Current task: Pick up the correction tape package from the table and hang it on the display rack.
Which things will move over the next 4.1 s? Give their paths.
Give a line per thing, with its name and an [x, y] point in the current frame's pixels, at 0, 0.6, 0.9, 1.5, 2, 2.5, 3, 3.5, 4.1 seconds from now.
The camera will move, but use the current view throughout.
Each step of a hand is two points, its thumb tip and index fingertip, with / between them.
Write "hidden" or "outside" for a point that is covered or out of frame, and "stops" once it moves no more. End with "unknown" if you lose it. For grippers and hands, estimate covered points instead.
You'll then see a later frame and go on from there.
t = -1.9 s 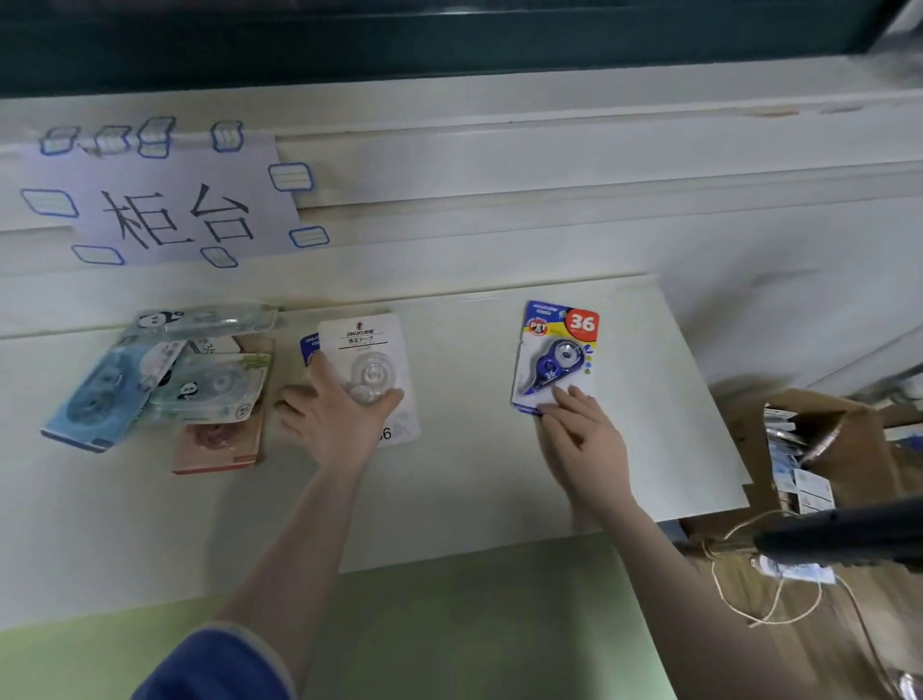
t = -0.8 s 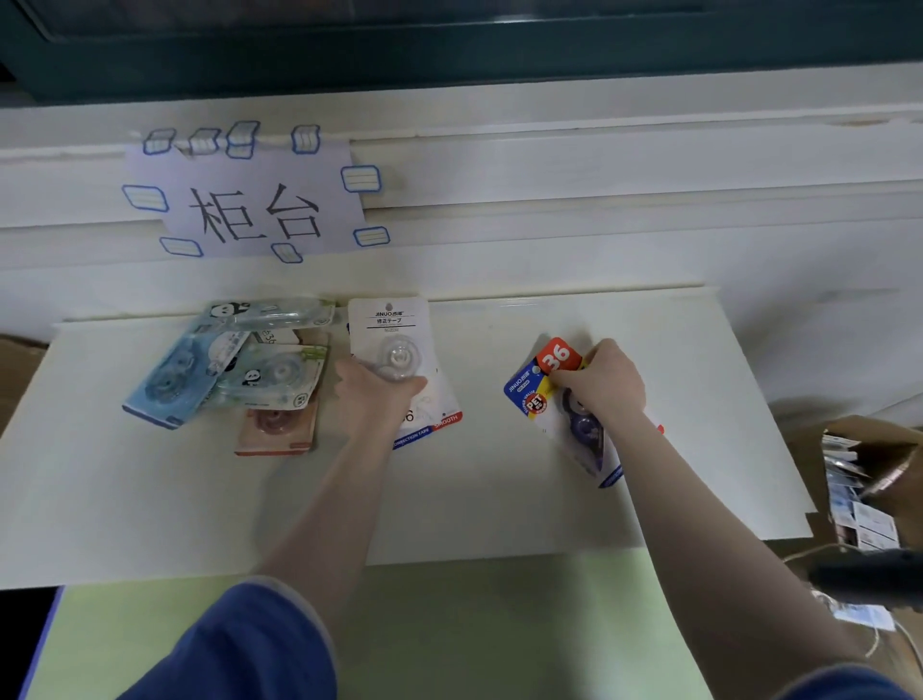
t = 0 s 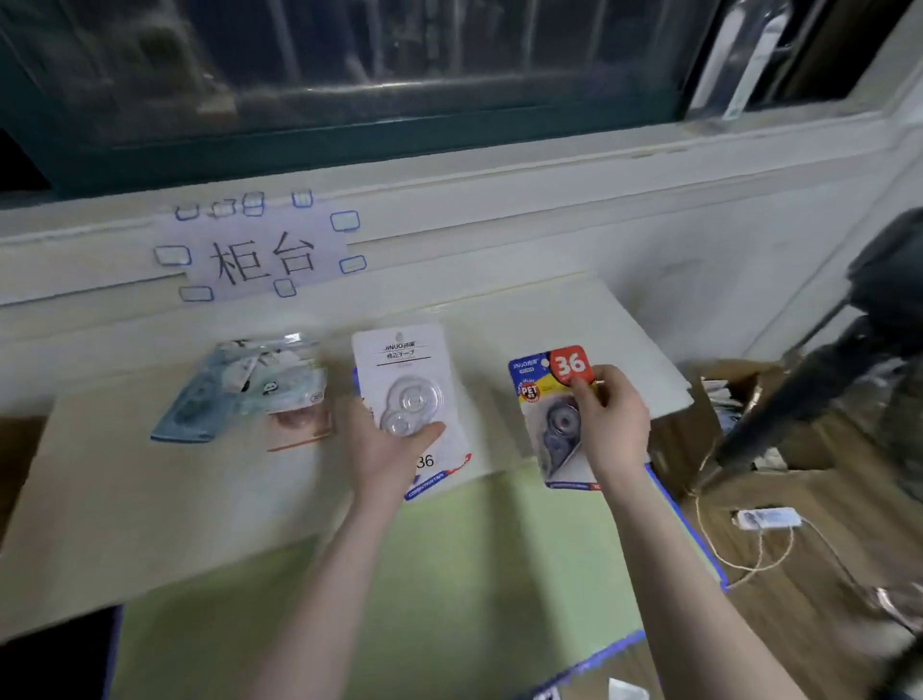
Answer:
blue and red correction tape package: [560, 420] outside hidden hidden hidden hidden hidden hidden hidden
white correction tape package: [408, 401] outside hidden hidden hidden hidden hidden hidden hidden
blue and red correction tape package: [441, 471] outside hidden hidden hidden hidden hidden hidden hidden
left hand: [442, 428]/[387, 393] outside unknown
right hand: [578, 374]/[578, 384] outside unknown

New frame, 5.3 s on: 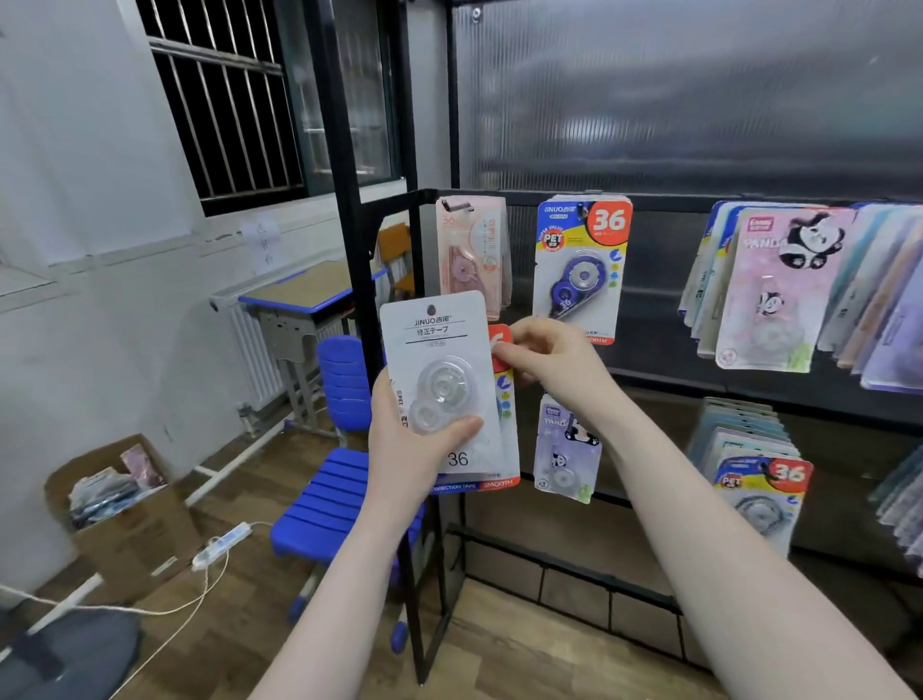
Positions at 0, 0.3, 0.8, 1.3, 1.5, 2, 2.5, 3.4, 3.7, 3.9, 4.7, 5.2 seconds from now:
white correction tape package: [444, 385] [377, 365] [353, 341] [364, 332] [377, 324] [401, 310] [422, 276] [440, 254] [441, 265] [437, 259] [447, 242] [453, 254]
blue and red correction tape package: [503, 410] [453, 353] [432, 268] [450, 268] [453, 268] [462, 255] [476, 256] hidden hidden hidden hidden hidden
left hand: [474, 419]/[418, 363] [409, 394]/[356, 349] [381, 365]/[327, 319] [388, 362]/[349, 311] [403, 354]/[366, 308] [418, 329]/[387, 296] [420, 277]/[401, 263] [442, 250]/[420, 242] [444, 258]/[426, 254] [450, 261]/[418, 235] [445, 202]/[435, 195] [442, 198]/[440, 199]
right hand: [495, 345]/[494, 350] [484, 294]/[483, 301] [469, 205]/[462, 209] [484, 204]/[482, 209] [488, 205]/[491, 211] [498, 213]/[505, 218] [533, 307]/[531, 298] [549, 347]/[551, 334] [556, 358]/[560, 343] [555, 361]/[558, 346] [548, 369]/[557, 350] [533, 412]/[546, 388]

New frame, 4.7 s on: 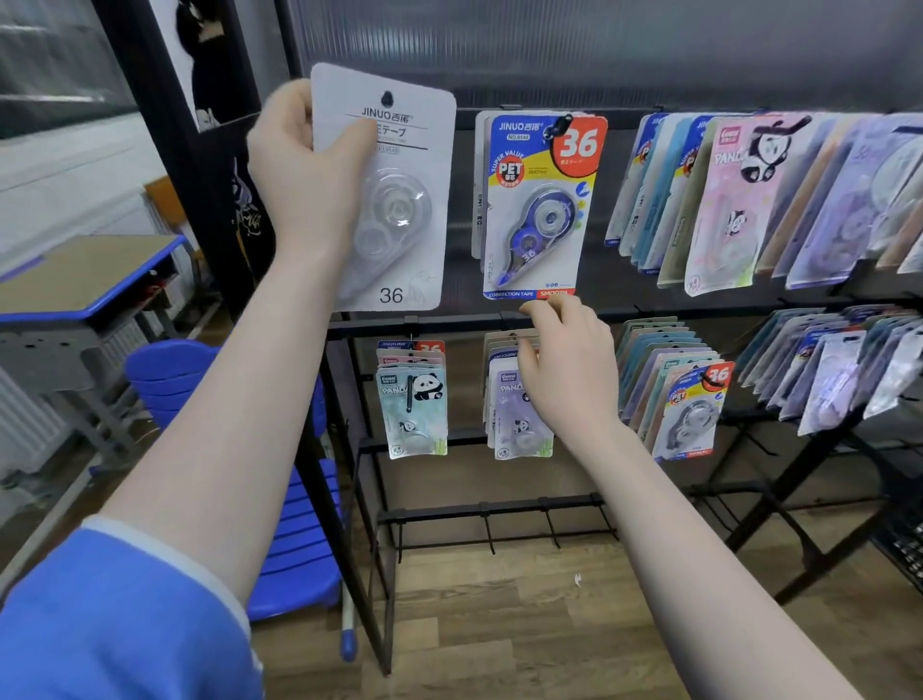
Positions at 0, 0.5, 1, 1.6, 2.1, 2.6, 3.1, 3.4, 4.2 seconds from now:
white correction tape package: [382, 191] [392, 207] [386, 226] [385, 214] hidden hidden hidden hidden hidden
left hand: [365, 123]/[352, 111] [358, 117]/[358, 119] [353, 150]/[324, 129] [358, 301]/[298, 260] outside unknown
right hand: [527, 339]/[529, 313] [518, 392]/[525, 360] [510, 374]/[516, 342] [482, 397]/[479, 365] [175, 673]/[160, 590] unknown

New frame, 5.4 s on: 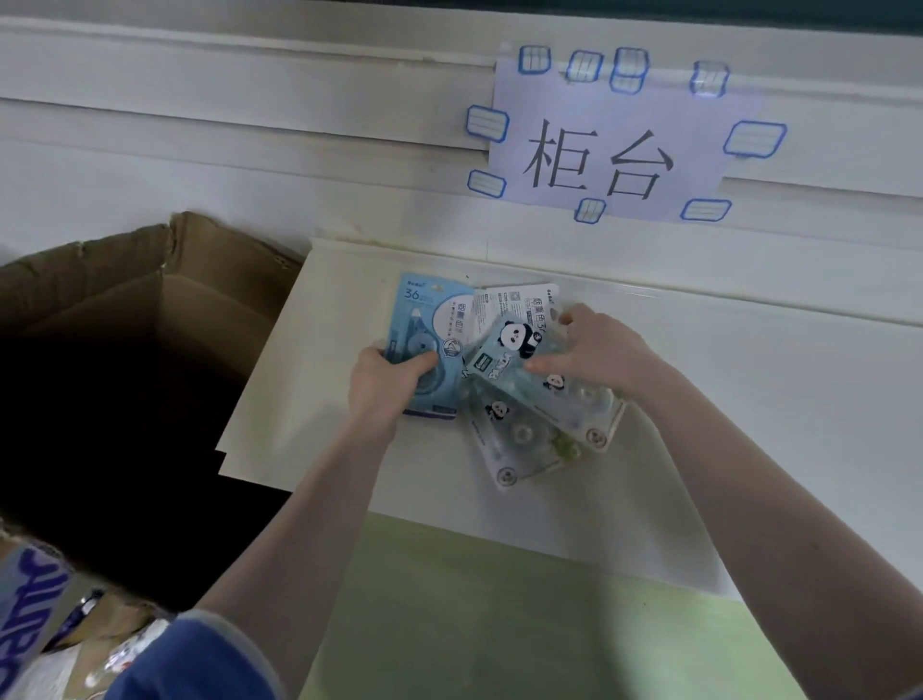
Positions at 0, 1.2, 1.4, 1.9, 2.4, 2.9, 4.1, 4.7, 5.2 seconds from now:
green panda correction tape package: [548, 381] [589, 441] [610, 446] [650, 455] [674, 451] outside hidden hidden hidden
green panda correction tape package: [515, 433] [536, 434] [555, 438] [590, 444] [610, 431] outside hidden hidden hidden
light blue correction tape package: [431, 346] [476, 349] [502, 334] [506, 334] [468, 358] [589, 582] hidden hidden hidden
purple correction tape package with white back: [516, 305] [534, 316] [550, 293] hidden hidden hidden hidden hidden hidden
left hand: [434, 353]/[414, 358] [463, 374]/[433, 351] [486, 358]/[455, 313] [520, 350]/[508, 298] [495, 367]/[459, 351] [617, 597]/[616, 558] unknown
right hand: [521, 364]/[561, 319] [599, 422]/[601, 416] [617, 424]/[619, 417] [662, 437]/[663, 431] [710, 418]/[709, 437] outside unknown

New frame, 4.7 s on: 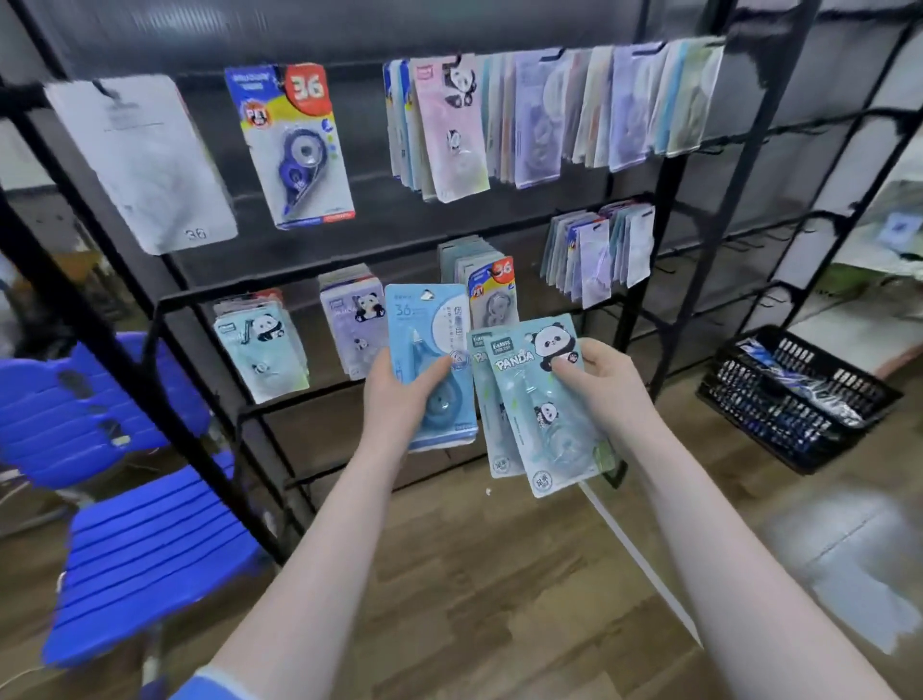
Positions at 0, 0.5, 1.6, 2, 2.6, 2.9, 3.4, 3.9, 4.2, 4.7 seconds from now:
green panda correction tape package: [552, 406] [579, 323] [568, 142] [564, 109] [545, 120] [538, 119] [549, 112] stops
green panda correction tape package: [493, 408] [542, 338] [514, 244] [520, 232] [514, 238] [503, 233] [519, 249] [470, 149] [459, 123] [462, 130]
light blue correction tape package: [431, 365] [519, 306] [497, 206] [503, 193] [495, 199] [487, 197] [521, 206] [418, 208] [399, 205] [387, 214]
left hand: [451, 357]/[432, 342] [526, 299]/[514, 295] [499, 203]/[490, 195] [504, 190]/[497, 180] [497, 197]/[489, 186] [486, 195]/[481, 185] [526, 197]/[510, 193] [420, 197]/[399, 193] [401, 193]/[383, 189] [390, 203]/[375, 200]
right hand: [550, 361]/[545, 360] [582, 282]/[578, 278] [589, 76]/[589, 99] [582, 44]/[586, 65] [560, 61]/[559, 47] [568, 59]/[567, 46] [527, 177]/[519, 167] [489, 68]/[502, 64] [472, 43]/[471, 36] [475, 48]/[469, 41]

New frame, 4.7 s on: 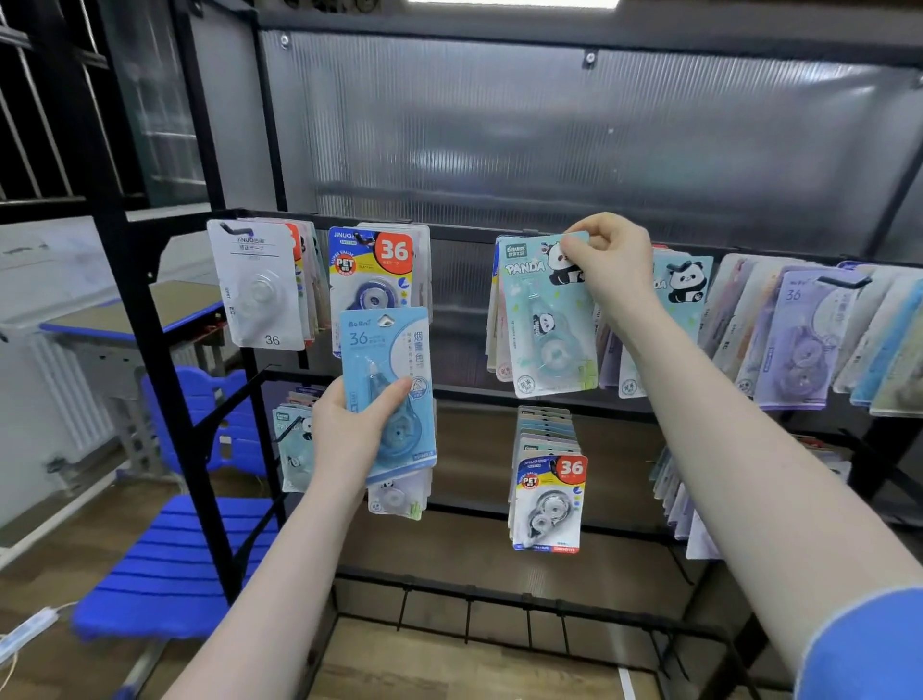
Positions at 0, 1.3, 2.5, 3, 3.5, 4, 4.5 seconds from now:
light blue correction tape package: [388, 391] [420, 447] [359, 307] [353, 298] [331, 296] stops
purple correction tape package with white back: hidden [415, 551] [211, 396] [216, 392] [279, 397] [293, 387] [249, 317]
left hand: [405, 377]/[391, 371] [414, 425]/[411, 423] [198, 358]/[213, 369] [199, 358]/[221, 367] [275, 372]/[292, 374] [307, 415]/[286, 360] [216, 441]/[201, 406]
right hand: [569, 246]/[563, 239] [444, 369]/[452, 369] [386, 231]/[382, 230] [383, 244]/[397, 230] [296, 305]/[302, 333] [326, 352]/[311, 337] [239, 258]/[223, 240]

